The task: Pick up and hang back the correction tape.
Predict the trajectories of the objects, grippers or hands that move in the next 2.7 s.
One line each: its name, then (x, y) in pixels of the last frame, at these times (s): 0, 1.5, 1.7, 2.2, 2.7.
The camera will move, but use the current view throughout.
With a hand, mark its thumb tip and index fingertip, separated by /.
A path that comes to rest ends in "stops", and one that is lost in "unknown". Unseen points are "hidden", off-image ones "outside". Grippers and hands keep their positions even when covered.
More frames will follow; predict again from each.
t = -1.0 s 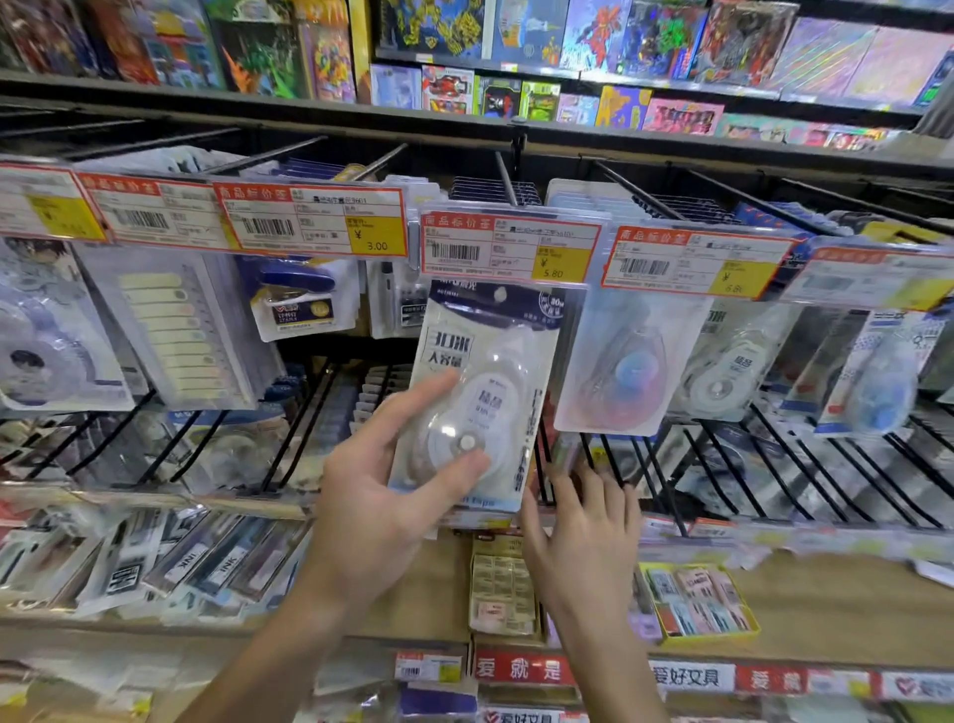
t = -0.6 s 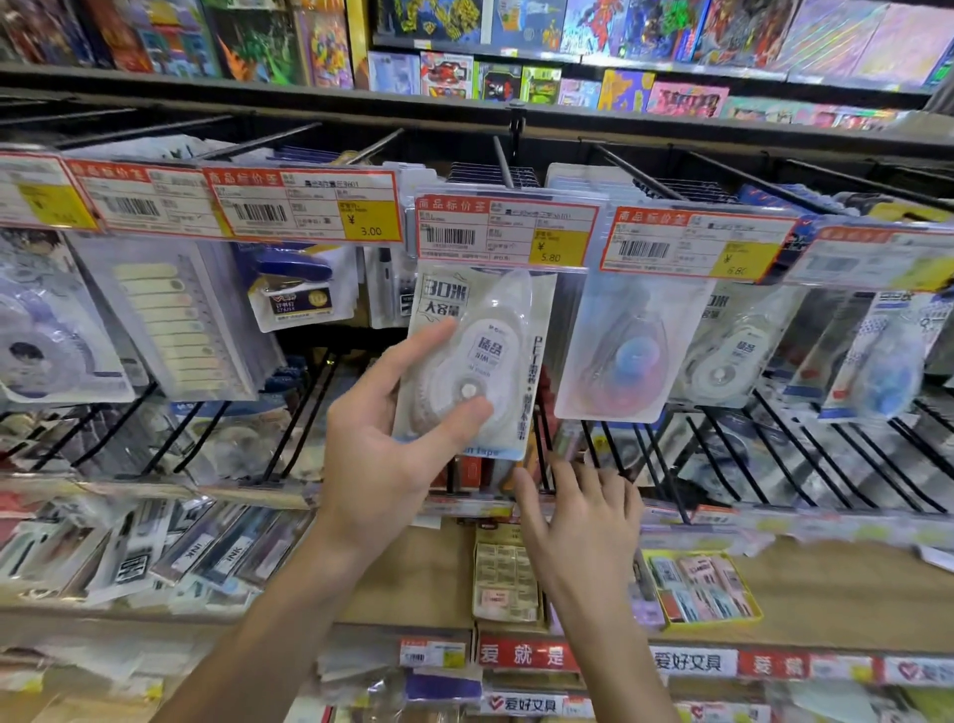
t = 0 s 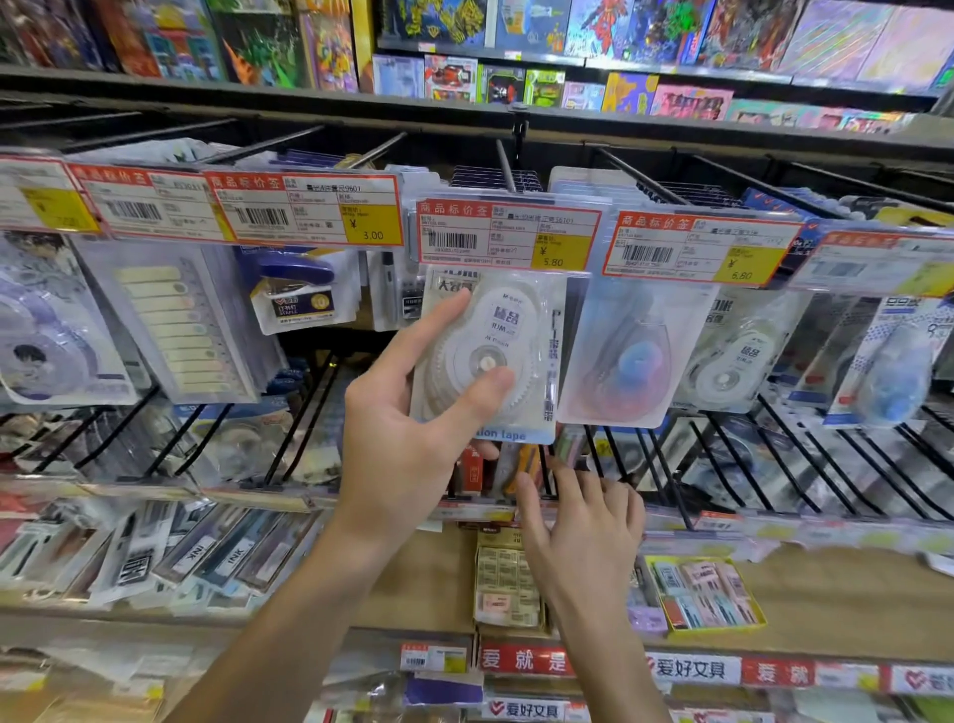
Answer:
packaged white correction tape: (493, 334) (483, 352) (497, 362) (503, 340) (489, 339)
left hand: (506, 365)/(466, 292) (499, 392)/(461, 313) (511, 403)/(474, 322) (509, 366)/(470, 322) (492, 375)/(455, 325)

